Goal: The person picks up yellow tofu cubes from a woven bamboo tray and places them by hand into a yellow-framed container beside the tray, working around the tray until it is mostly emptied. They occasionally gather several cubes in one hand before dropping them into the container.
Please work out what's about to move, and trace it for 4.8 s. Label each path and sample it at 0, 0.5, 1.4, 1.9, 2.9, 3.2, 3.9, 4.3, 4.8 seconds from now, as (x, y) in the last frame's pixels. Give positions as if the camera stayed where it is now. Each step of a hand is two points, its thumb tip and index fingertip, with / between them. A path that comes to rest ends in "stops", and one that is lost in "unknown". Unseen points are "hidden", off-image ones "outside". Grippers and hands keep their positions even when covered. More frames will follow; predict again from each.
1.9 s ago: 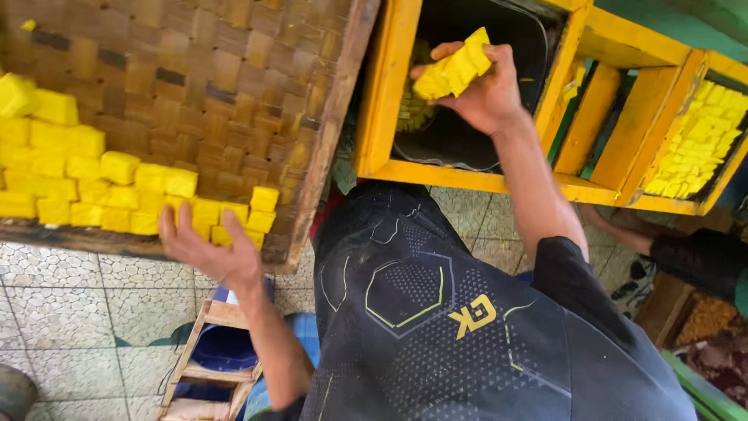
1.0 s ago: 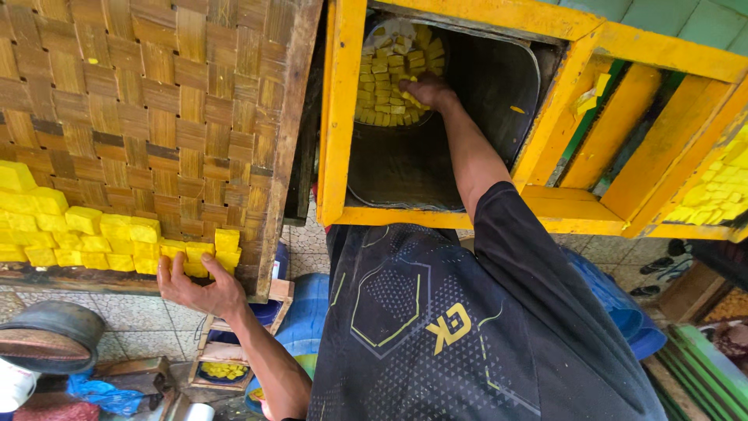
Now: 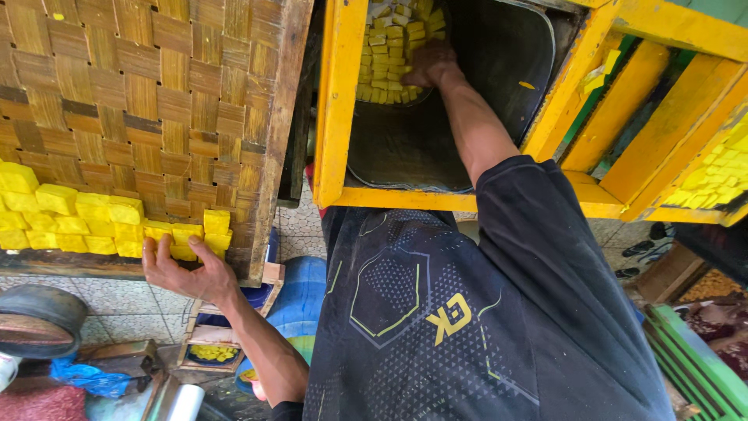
left hand: (189, 237)/(168, 239) (189, 237)/(168, 239) (188, 236)/(164, 238) (187, 238)/(164, 241) (187, 240)/(164, 239) (186, 239)/(163, 239) (186, 237)/(164, 237) (190, 230)/(164, 231) (180, 219)/(148, 214)
right hand: (397, 84)/(414, 56) (423, 63)/(428, 35) (415, 69)/(419, 41) (415, 72)/(415, 48) (346, 95)/(366, 85) (352, 95)/(364, 83) (361, 109)/(376, 92) (369, 58)/(380, 36) (202, 150)/(201, 136)

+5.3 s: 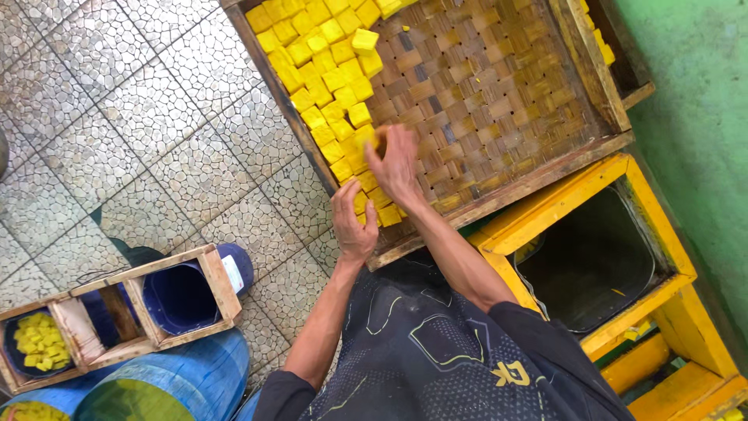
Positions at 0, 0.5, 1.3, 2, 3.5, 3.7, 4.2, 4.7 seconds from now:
handful of yellow tofu cubes: hidden (347, 117) (307, 203) (303, 199) (347, 175) (408, 205) (515, 226) (470, 247)
yellow tofu cube: (365, 41) (365, 41) (403, 36) (412, 59) stops
left hand: (370, 201)/(358, 183) (332, 173)/(324, 160) (280, 188)/(310, 183) (284, 189)/(300, 178) (314, 167)/(349, 145) (399, 204)/(407, 175) (363, 234)/(358, 212) (356, 233)/(353, 215)
right hand: (366, 148)/(377, 136) (342, 122)/(356, 100) (372, 50)/(387, 33) (334, 53)/(349, 30) (336, 193)/(363, 143) (404, 204)/(408, 179) (520, 218)/(534, 220) (467, 214)/(474, 199)

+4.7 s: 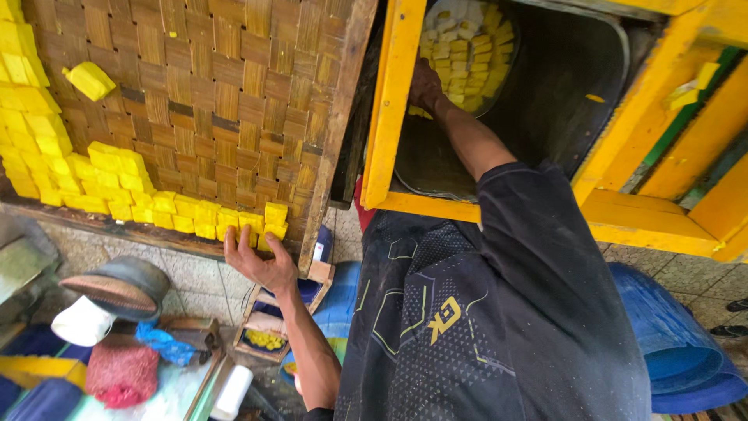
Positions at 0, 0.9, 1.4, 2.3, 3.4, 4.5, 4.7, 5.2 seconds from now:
handful of yellow tofu cubes: hidden hidden hidden hidden outside (205, 195) (174, 187) (179, 210)
left hand: (266, 234)/(245, 227) (267, 233)/(246, 226) (266, 233)/(247, 227) (266, 215)/(237, 210) (236, 206)/(225, 196) (186, 200)/(186, 185) (156, 198)/(149, 181) (144, 219)/(161, 166)
right hand: (384, 76)/(377, 48) (401, 110)/(399, 100) (396, 86)/(397, 72) (342, 19)/outside outside outside (1, 90)/outside (173, 235)/(135, 171)

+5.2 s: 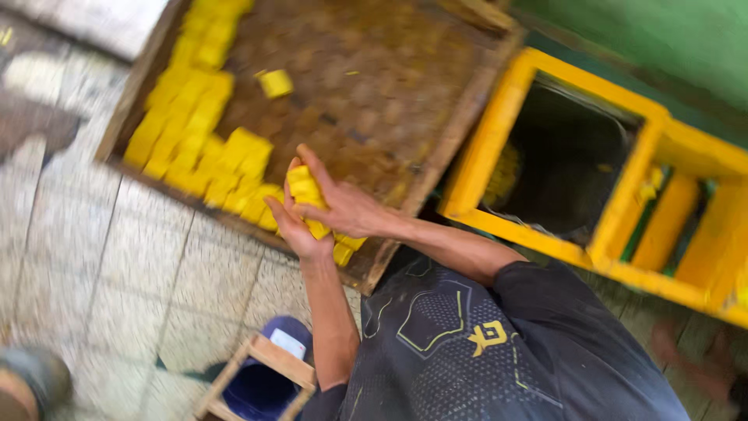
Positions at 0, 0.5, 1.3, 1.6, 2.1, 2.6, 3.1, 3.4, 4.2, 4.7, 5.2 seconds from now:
handful of yellow tofu cubes: (306, 195) (510, 150) hidden hidden hidden hidden hidden hidden hidden hidden hidden
handful of yellow tofu cubes: hidden hidden hidden hidden outside outside (251, 202) (302, 231) (293, 239) (258, 214) (415, 167)
left hand: (268, 200)/(297, 164) (323, 243)/(301, 231) (325, 246)/(308, 239) (342, 235)/(321, 226) (342, 217)/(322, 210) (342, 219)/(327, 210) (224, 200)/(228, 184) (283, 234)/(297, 214) (272, 243)/(277, 226) (206, 244)/(223, 191) (374, 201)/(367, 175)
right hand: (301, 210)/(304, 149) (511, 135)/(512, 132) (465, 137)/(480, 115) (527, 61)/(514, 68) outside outside (243, 174)/(202, 153) outside outside (271, 237)/(239, 210) (445, 153)/(398, 153)

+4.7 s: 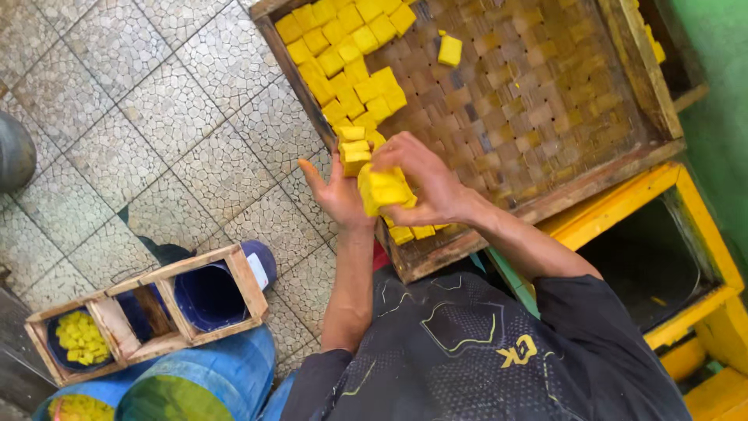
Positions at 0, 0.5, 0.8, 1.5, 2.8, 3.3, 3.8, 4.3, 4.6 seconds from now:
handful of yellow tofu cubes: (373, 175) (525, 221) (601, 266) (516, 277) hidden hidden hidden hidden hidden
left hand: (301, 167)/(345, 131) (474, 227)/(475, 199) (387, 241)/(374, 222) (378, 239)/(369, 225) (375, 237)/(369, 224) (376, 237)/(369, 224) stops
right hand: (382, 206)/(376, 166) (564, 228)/(514, 198) (636, 269)/(592, 245) (510, 256)/(504, 260) (571, 221)/(570, 225) (525, 247)/(526, 248) (496, 275)/(500, 277) (500, 276)/(499, 275) (508, 276)/(505, 272)

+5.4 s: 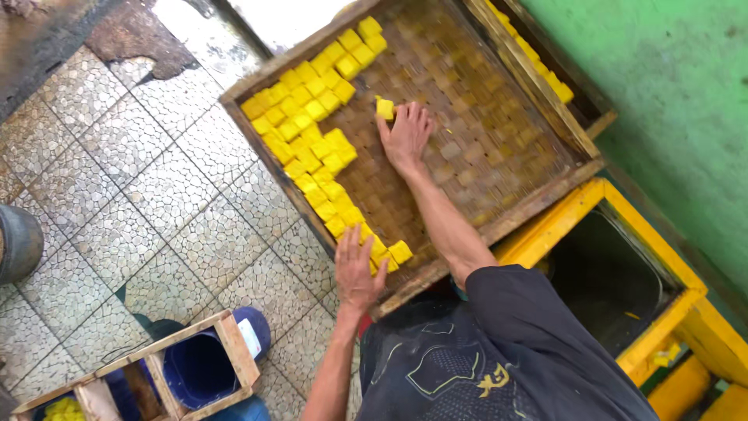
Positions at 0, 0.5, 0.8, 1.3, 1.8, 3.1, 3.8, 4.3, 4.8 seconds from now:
yellow tofu cube: (385, 109) (336, 87) (314, 97) hidden hidden hidden hidden hidden hidden
handful of yellow tofu cubes: hidden hidden hidden (307, 242) (308, 262) (364, 220) (356, 225) (356, 239) (452, 231)
left hand: (387, 259)/(371, 236) (387, 256)/(377, 239) (378, 246)/(371, 231) (289, 238)/(307, 226) (285, 262)/(302, 249) (336, 208)/(359, 196) (333, 215)/(354, 199) (332, 222)/(359, 198) (398, 237)/(385, 216)
right hand: (379, 116)/(397, 109) (326, 84)/(342, 73) (304, 101)/(318, 82) (344, 145)/(364, 127) (329, 128)/(340, 114) (367, 240)/(372, 210) (356, 251)/(362, 227) (357, 262)/(352, 212) (476, 229)/(449, 211)

